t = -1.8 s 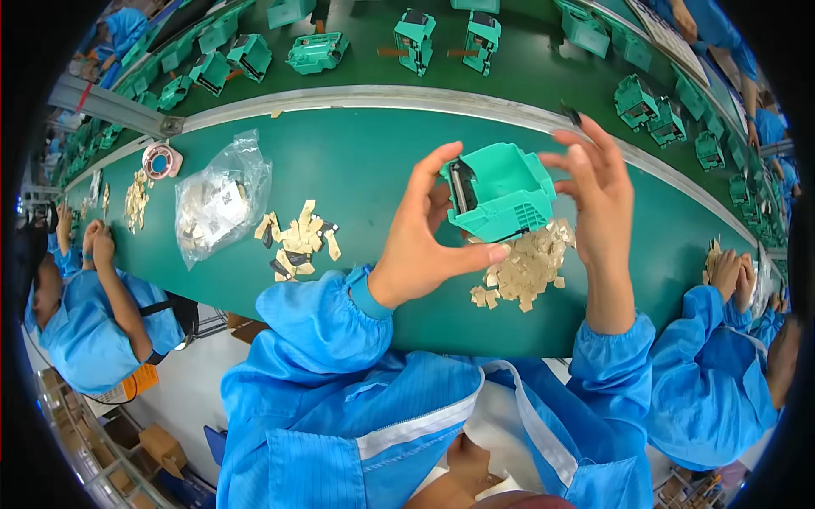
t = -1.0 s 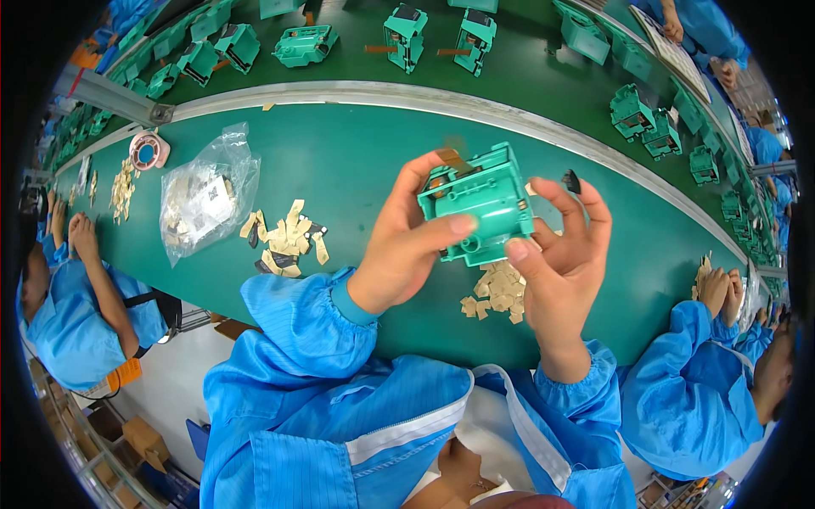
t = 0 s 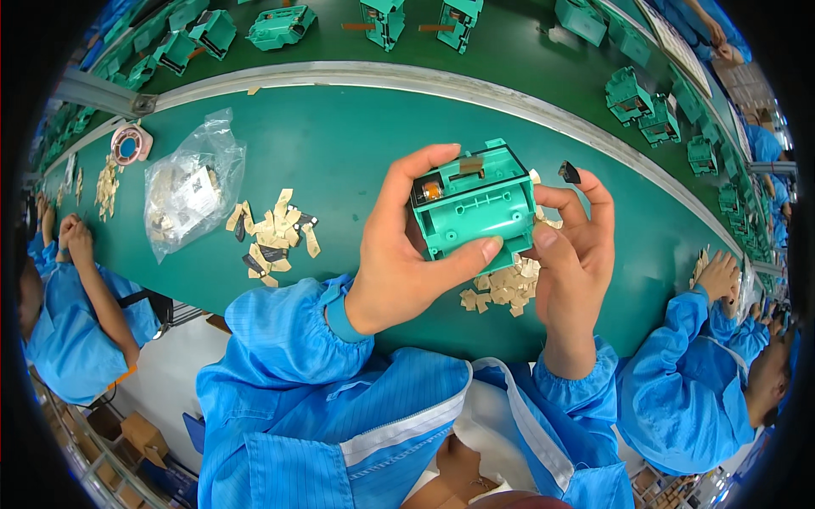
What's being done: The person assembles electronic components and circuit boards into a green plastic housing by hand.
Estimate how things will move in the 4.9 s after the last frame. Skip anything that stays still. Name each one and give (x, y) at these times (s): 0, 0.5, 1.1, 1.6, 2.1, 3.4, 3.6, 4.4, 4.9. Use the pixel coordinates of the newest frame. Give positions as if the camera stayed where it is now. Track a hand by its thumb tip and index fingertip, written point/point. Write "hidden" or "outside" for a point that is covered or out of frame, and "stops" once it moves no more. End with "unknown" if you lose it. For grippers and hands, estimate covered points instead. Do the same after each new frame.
green plastic housing: (474, 204) (474, 203) (467, 218) (466, 218) (468, 220) (468, 221) (467, 222) (471, 226) (468, 231)
black flexible antenna strip: (569, 173) (567, 176) (543, 212) (540, 229) (550, 229) (564, 225) (563, 227) (571, 232) (564, 214)
left hand: (491, 249)/(454, 148) (492, 252)/(451, 149) (489, 254)/(456, 171) (486, 253)/(459, 177) (483, 254)/(457, 183) (484, 256)/(457, 190) (485, 257)/(456, 193) (488, 264)/(461, 196) (485, 267)/(458, 199)
right hand: (537, 224)/(571, 168) (536, 230)/(569, 173) (532, 233)/(563, 199) (528, 238)/(557, 209) (523, 235)/(558, 209) (520, 238)/(561, 213) (520, 237)/(560, 216) (523, 242)/(567, 220) (524, 249)/(563, 208)

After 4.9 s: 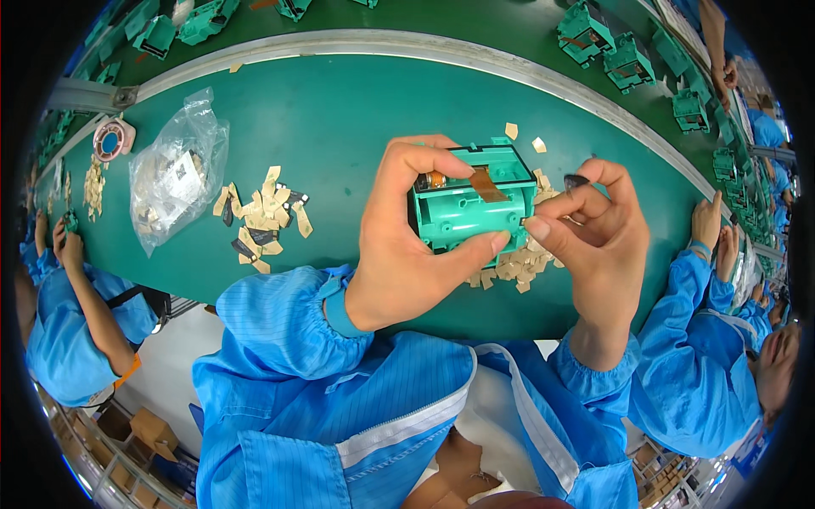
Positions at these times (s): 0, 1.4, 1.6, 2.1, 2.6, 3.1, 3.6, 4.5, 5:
green plastic housing: (474, 200) (476, 210) (474, 210) (459, 185) (461, 179) (468, 186) (473, 191) (469, 196) (484, 196)
black flexible antenna strip: (576, 182) (558, 185) (555, 148) (569, 216) (585, 222) (578, 227) (563, 215) (553, 211) (550, 231)
left hand: (493, 239)/(463, 166) (504, 260)/(459, 162) (499, 254)/(457, 155) (491, 223)/(447, 132) (497, 220)/(444, 131) (499, 225)/(448, 136) (497, 229)/(453, 141) (496, 241)/(453, 145) (509, 253)/(473, 122)
right hand: (534, 219)/(574, 175) (538, 238)/(524, 151) (538, 210)/(549, 149) (563, 258)/(583, 218) (571, 242)/(595, 236) (568, 240)/(593, 216) (541, 230)/(565, 202) (536, 234)/(555, 203) (543, 246)/(549, 224)

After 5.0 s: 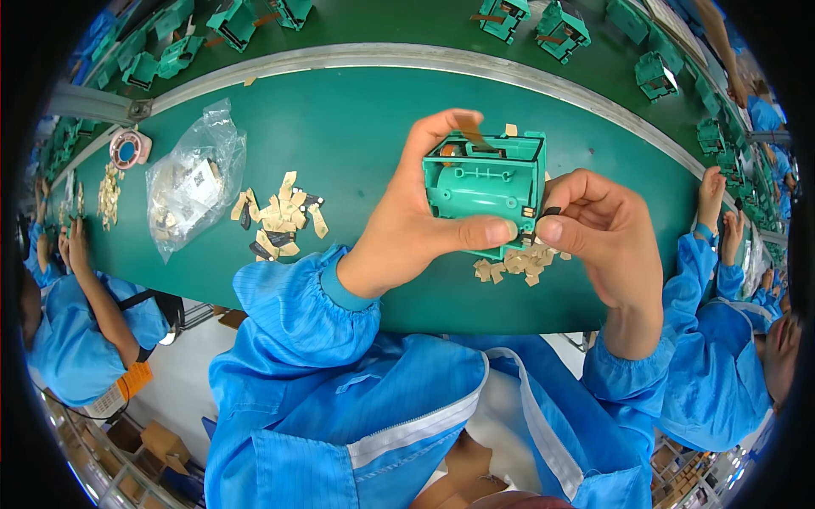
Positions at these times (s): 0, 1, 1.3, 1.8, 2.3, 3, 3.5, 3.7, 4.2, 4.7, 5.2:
green plastic housing: (485, 186) (458, 179) (451, 176) (449, 177) (449, 178) (444, 177) (445, 175) (447, 178) (453, 173) (259, 50) (310, 6)
black flexible antenna strip: (549, 214) (484, 224) (488, 217) (478, 212) (471, 214) (470, 213) (467, 209) (482, 211) (482, 210) (359, 87) hidden
left hand: (512, 235)/(471, 121) (473, 229)/(446, 125) (469, 225)/(440, 123) (458, 225)/(441, 118) (458, 225)/(444, 120) (452, 229)/(435, 119) (443, 221)/(435, 126) (459, 230)/(439, 129) (461, 226)/(442, 122) (343, 95)/(235, 5) outside
right hand: (543, 228)/(547, 208) (548, 252)/(569, 197) (505, 224)/(528, 215) (496, 212)/(516, 210) unknown

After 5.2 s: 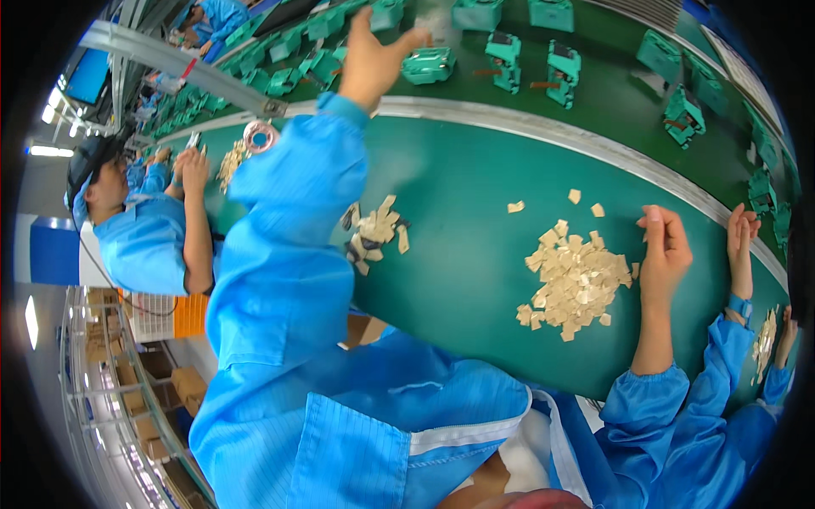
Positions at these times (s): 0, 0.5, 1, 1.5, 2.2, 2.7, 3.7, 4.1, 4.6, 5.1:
black flexible antenna strip: hidden hidden hidden (518, 238) (578, 252) (576, 265) (577, 263) stops
left hand: (424, 35)/(370, 11) (393, 220)/(388, 209) (372, 207)/(376, 177) (512, 232)/(517, 222) (552, 251)/(570, 239) (549, 262)/(570, 250) (542, 261)/(568, 249) (544, 260)/(570, 247) stops
right hand: (651, 211)/(643, 211) (648, 212)/(643, 207) (645, 211)/(640, 207) (567, 266)/(570, 248) (574, 262)/(579, 251) (580, 267)/(586, 261) stops

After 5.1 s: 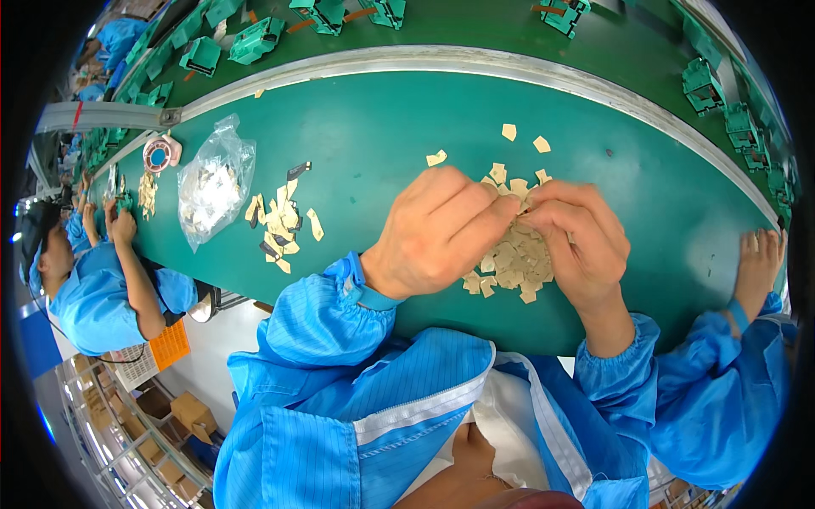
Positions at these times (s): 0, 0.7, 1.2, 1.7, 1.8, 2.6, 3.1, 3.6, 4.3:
black flexible antenna strip: (523, 210) (519, 224) (525, 229) (519, 212) (516, 213) (487, 191) (515, 261) (526, 158) (523, 39)
green plastic housing: (564, 13) (564, 13) (564, 13) (564, 13) (564, 13) (564, 13) (564, 13) (564, 13) (551, 104)
left hand: (488, 211)/(511, 199) (493, 211)/(516, 193) (506, 218)/(520, 194) (502, 223)/(508, 209) (501, 221)/(505, 208) (474, 194)/(475, 204) (503, 245)/(499, 266) (490, 220)/(512, 249) (503, 208)/(429, 87)
right hand: (526, 215)/(535, 211) (533, 218)/(545, 193) (532, 224)/(542, 210) (530, 220)/(537, 205) (525, 219)/(531, 205) (555, 217)/(561, 209) (518, 254)/(528, 236) (549, 45)/outside (596, 62)/(532, 43)

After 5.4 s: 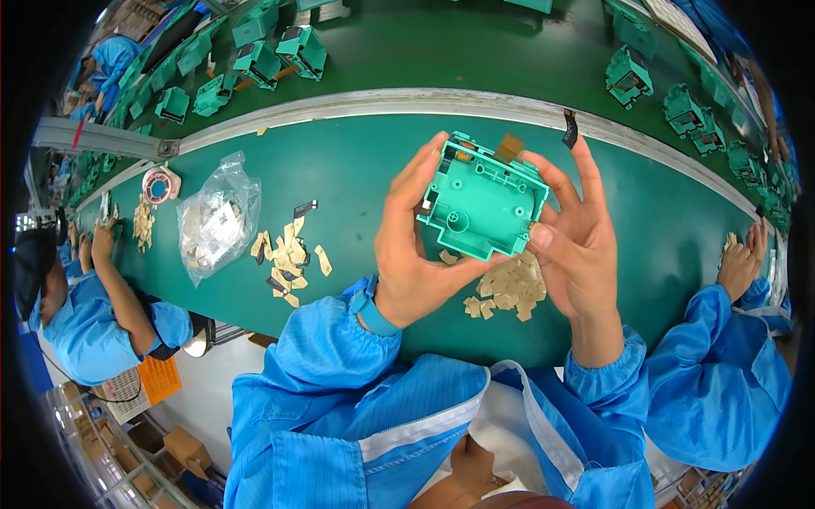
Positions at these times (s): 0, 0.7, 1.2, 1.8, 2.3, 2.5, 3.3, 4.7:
black flexible antenna strip: (569, 129) (586, 131) (593, 130) (610, 131) (585, 129) (576, 126) (551, 235) (525, 242)
green plastic housing: (484, 199) (487, 205) (489, 209) (494, 199) (469, 217) (473, 220) (451, 202) (478, 205)
left hand: (506, 254)/(435, 150) (502, 251)/(441, 160) (502, 255)/(449, 167) (510, 271)/(449, 149) (502, 245)/(452, 148) (502, 248)/(458, 151) (484, 216)/(426, 142) (496, 232)/(435, 146)
right hand: (534, 227)/(570, 134) (540, 236)/(588, 138) (539, 236)/(597, 138) (543, 229)/(611, 136) (525, 236)/(588, 136) (524, 237)/(578, 135) (546, 244)/(561, 234) (512, 253)/(533, 245)

